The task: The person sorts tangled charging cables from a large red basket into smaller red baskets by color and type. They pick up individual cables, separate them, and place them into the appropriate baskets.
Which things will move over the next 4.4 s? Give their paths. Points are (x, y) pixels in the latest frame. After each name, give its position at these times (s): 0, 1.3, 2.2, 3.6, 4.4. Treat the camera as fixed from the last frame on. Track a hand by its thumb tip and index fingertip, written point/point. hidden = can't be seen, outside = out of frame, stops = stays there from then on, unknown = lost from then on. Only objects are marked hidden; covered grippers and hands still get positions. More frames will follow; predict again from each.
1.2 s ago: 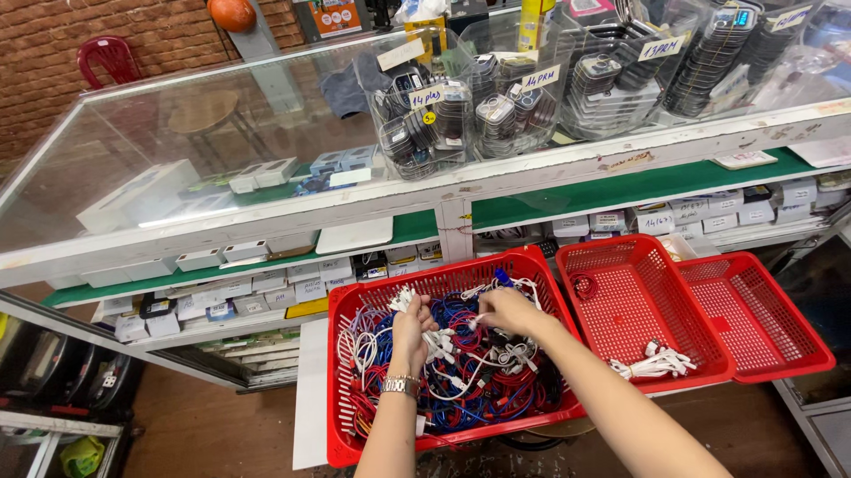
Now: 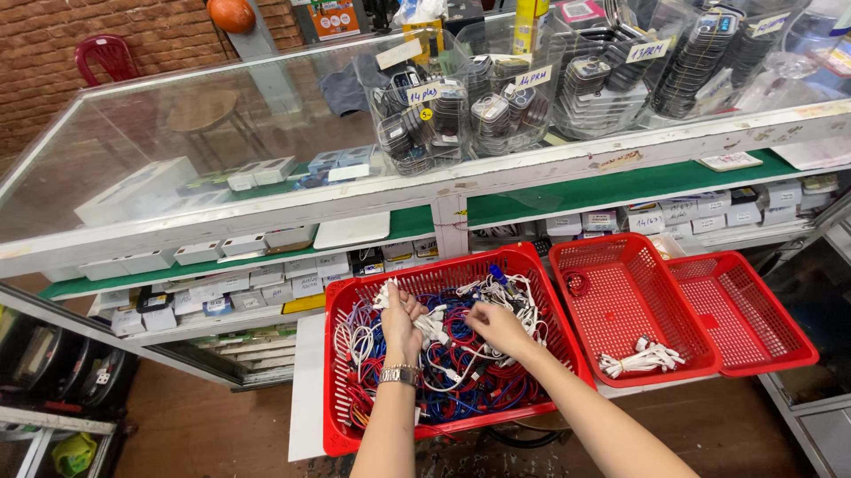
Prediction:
bundle of short white cables: (410, 312) (385, 315) (424, 323) (493, 330) (555, 316)
left hand: (386, 282)/(403, 298) (365, 290)/(379, 299) (441, 297)/(447, 316) (514, 323)/(508, 307) (565, 295)/(574, 308)
right hand: (466, 324)/(471, 327) (449, 334)/(448, 331) (450, 301)/(445, 298) (482, 300)/(489, 294) (549, 271)/(551, 273)

